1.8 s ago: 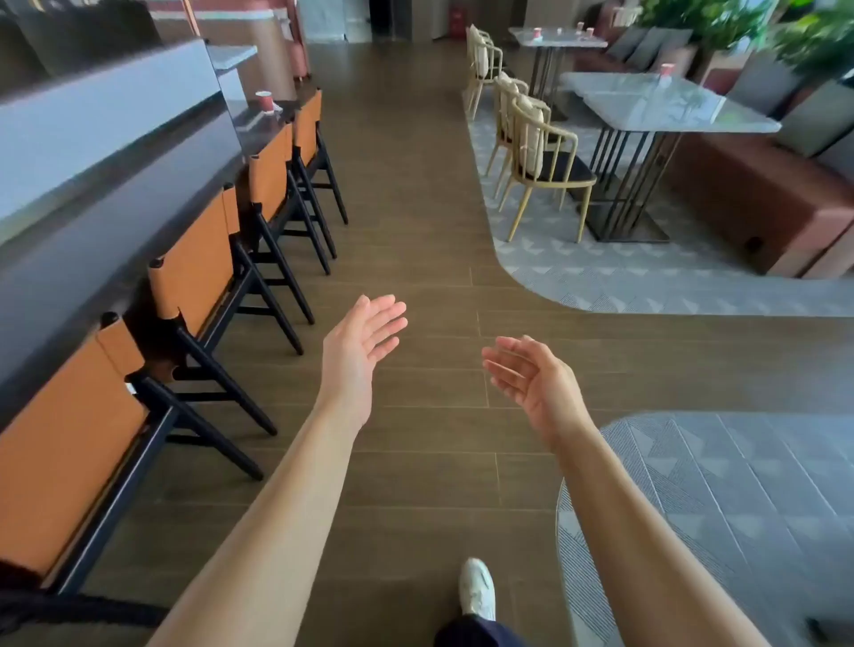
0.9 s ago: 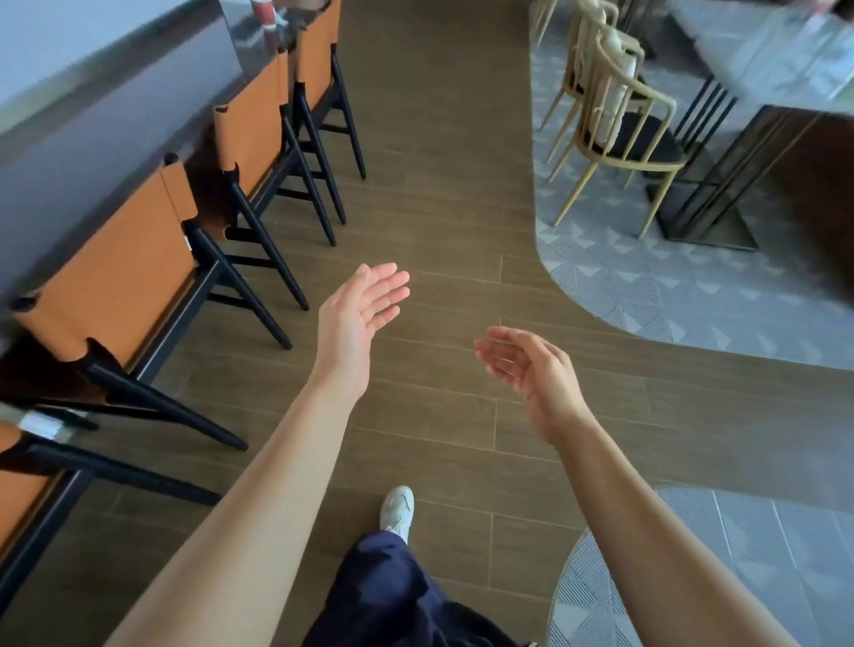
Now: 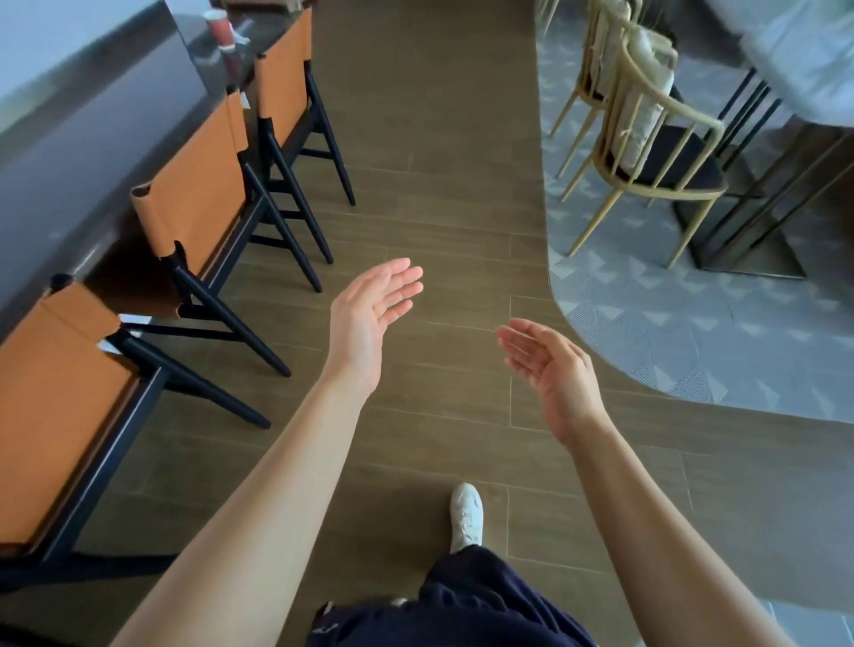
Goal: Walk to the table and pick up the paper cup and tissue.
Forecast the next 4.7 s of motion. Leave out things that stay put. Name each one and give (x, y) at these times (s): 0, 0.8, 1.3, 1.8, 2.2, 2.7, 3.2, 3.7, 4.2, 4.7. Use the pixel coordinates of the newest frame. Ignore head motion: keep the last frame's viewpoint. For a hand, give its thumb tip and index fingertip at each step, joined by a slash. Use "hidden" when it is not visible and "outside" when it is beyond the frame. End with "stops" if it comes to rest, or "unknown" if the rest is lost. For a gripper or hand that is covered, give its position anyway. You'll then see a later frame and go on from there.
left hand: (384, 272)/(410, 264) (422, 101)/(427, 95) (421, 34)/(427, 31) outside outside outside outside outside outside outside
right hand: (533, 330)/(508, 324) (528, 137)/(511, 137) (512, 65)/(497, 65) (522, 18)/(510, 17) (494, 1)/(483, 3) outside outside outside outside outside

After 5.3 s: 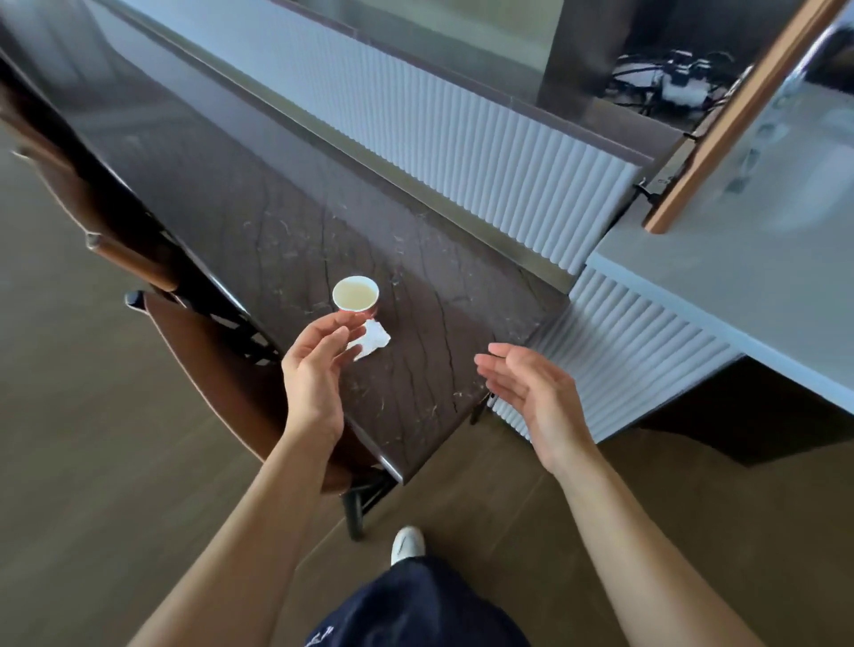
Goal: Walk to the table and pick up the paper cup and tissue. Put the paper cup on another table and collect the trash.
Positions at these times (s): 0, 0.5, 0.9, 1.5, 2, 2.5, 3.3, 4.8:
red paper cup: (356, 299) (356, 299) (356, 299) (357, 298) (347, 296) (358, 308) (246, 461) hidden
crumpled white tissue: (371, 339) (371, 339) (371, 339) (372, 339) (406, 307) (370, 288) (263, 471) hidden
left hand: (348, 333)/(358, 319) (317, 292)/(316, 280) (344, 286)/(317, 271) (379, 310)/(330, 284) (370, 306)/(323, 282) (383, 317)/(335, 290) (290, 467)/(209, 460) unknown
right hand: (509, 357)/(487, 349) (409, 308)/(399, 298) (393, 319)/(387, 308) (379, 329)/(380, 337) (421, 302)/(415, 299) (387, 277)/(376, 280) (278, 405)/(253, 412) unknown

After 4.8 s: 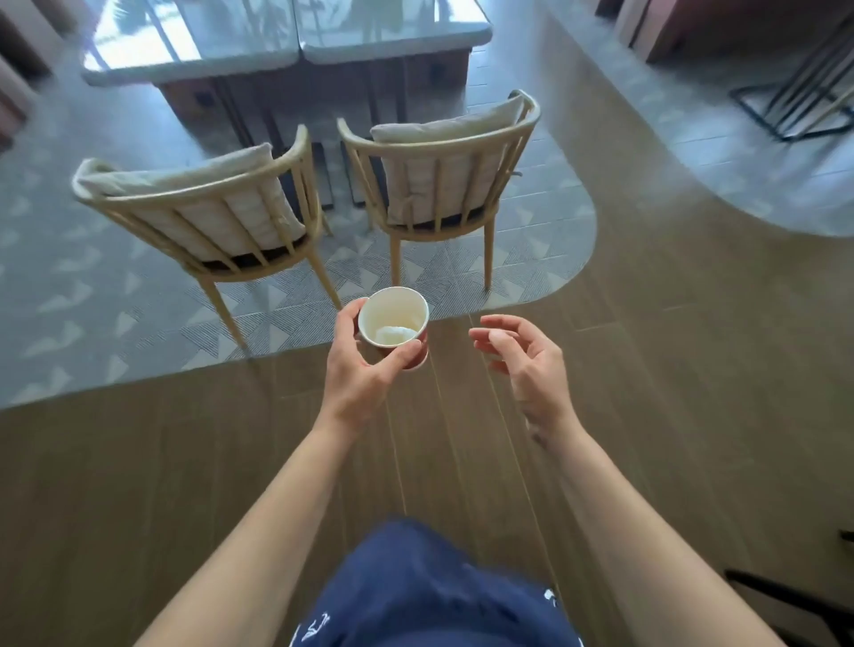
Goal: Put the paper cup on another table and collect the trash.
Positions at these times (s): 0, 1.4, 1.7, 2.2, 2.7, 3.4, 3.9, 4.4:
red paper cup: (395, 326) (92, 118) outside outside outside outside outside outside
crumpled white tissue: (394, 335) (96, 125) (5, 142) outside outside outside outside outside
left hand: (422, 346)/(378, 301) (111, 101)/(61, 108) (25, 129)/outside outside outside outside outside outside
right hand: (492, 333)/(480, 322) (181, 80)/(173, 78) (102, 90)/(97, 90) outside outside outside outside outside

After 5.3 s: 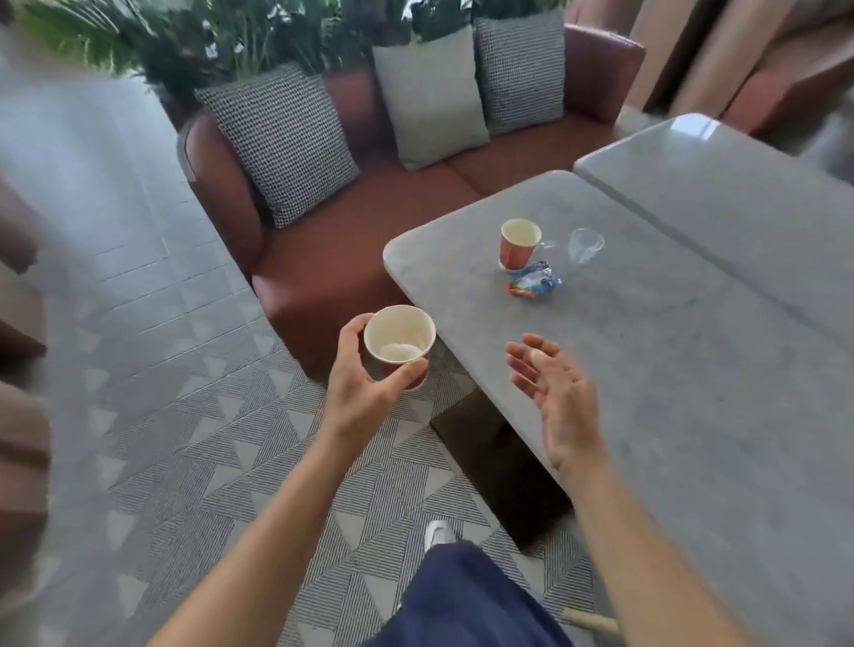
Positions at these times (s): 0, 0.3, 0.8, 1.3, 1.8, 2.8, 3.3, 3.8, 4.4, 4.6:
red paper cup: (399, 344) (421, 265) (440, 203) (462, 194) (471, 208) stops
crumpled white tissue: (399, 352) (420, 272) (438, 210) (458, 200) (467, 214) hidden hidden hidden hidden hidden
red paper cup: (519, 244) (519, 244) (519, 244) (519, 244) (522, 240) (501, 173) (496, 193) (490, 197) stops
left hand: (425, 361)/(380, 316) (438, 279)/(406, 243) (452, 221)/(434, 190) (469, 210)/(460, 179) (477, 223)/(470, 198) (488, 216)/(487, 187) (494, 211)/(494, 179) (492, 212)/(486, 184) stops
right hand: (530, 352)/(522, 340) (531, 279)/(525, 267) (526, 228)/(527, 220) (525, 224)/(552, 219) (499, 236)/(544, 230) (477, 165)/(519, 163) (471, 186)/(514, 179) (540, 227)/(566, 231) (544, 279)/(551, 293) (544, 278)/(548, 287)

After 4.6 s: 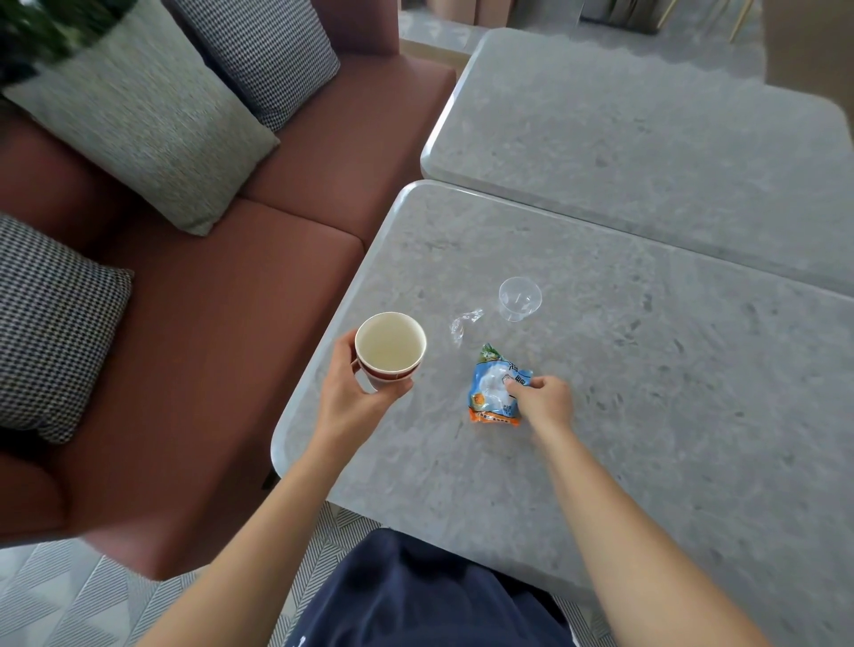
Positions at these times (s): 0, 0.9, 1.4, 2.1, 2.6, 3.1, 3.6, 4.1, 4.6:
red paper cup: (388, 378) (394, 377) (444, 399) (415, 379) (390, 354) (389, 352) (393, 362) (387, 369) (381, 372)
red paper cup: (390, 347) (397, 346) (445, 352) (409, 338) (384, 320) (385, 320) (394, 329) (399, 335) (399, 338)
blue snack wrapper: (496, 390) (484, 324) (461, 298) (405, 288) (373, 272) (372, 274) (377, 284) (384, 289) (378, 291)
clear plastic film scrap: (466, 324) (466, 324) (466, 324) (466, 324) (461, 324) (460, 325) (436, 282) (406, 333) hidden
left hand: (413, 379)/(374, 333) (416, 380)/(383, 326) (451, 399)/(436, 320) (423, 381)/(403, 319) (403, 360)/(376, 302) (410, 358)/(378, 304) (415, 367)/(388, 314) (421, 373)/(398, 318) (419, 373)/(395, 317)
right hand: (506, 382)/(517, 389) (503, 321)/(513, 326) (474, 315)/(484, 306) (488, 320)/(489, 308) (464, 330)/(462, 307) (463, 330)/(458, 324) (434, 291)/(433, 264) (401, 343)/(393, 314) (378, 354)/(391, 304)

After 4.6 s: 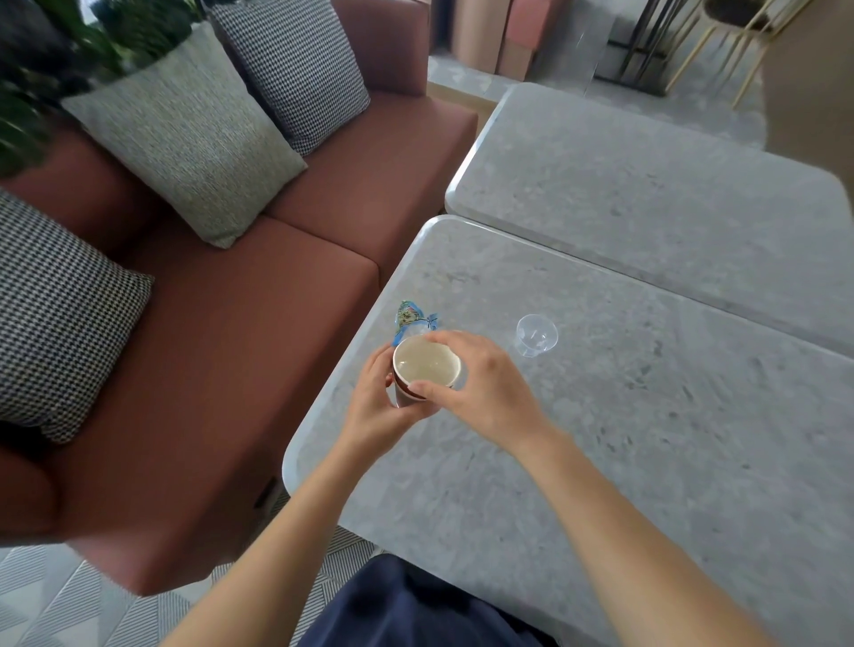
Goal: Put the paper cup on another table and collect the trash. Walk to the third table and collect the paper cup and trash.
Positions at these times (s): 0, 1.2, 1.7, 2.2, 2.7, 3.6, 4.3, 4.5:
red paper cup: (407, 398) (431, 366) (437, 362) (455, 376) (478, 402) (559, 547) outside outside
red paper cup: (426, 365) (433, 336) (439, 332) (466, 346) (500, 369) (603, 535) outside outside
blue snack wrapper: (414, 320) (421, 296) (428, 292) (459, 301) (504, 320) (644, 489) outside hidden
small clear plastic cup: (535, 335) (531, 331) (530, 319) (517, 311) (505, 367) hidden hidden hidden
left hand: (444, 402)/(424, 345) (451, 365)/(425, 320) (454, 363)/(434, 316) (482, 380)/(463, 328) (521, 406)/(502, 351) (581, 580)/(615, 515) outside outside
right hand: (409, 380)/(424, 333) (511, 342)/(544, 313) (510, 327)/(542, 303) (486, 321)/(522, 275) (471, 380)/(509, 333) (596, 577)/(686, 580) outside unknown

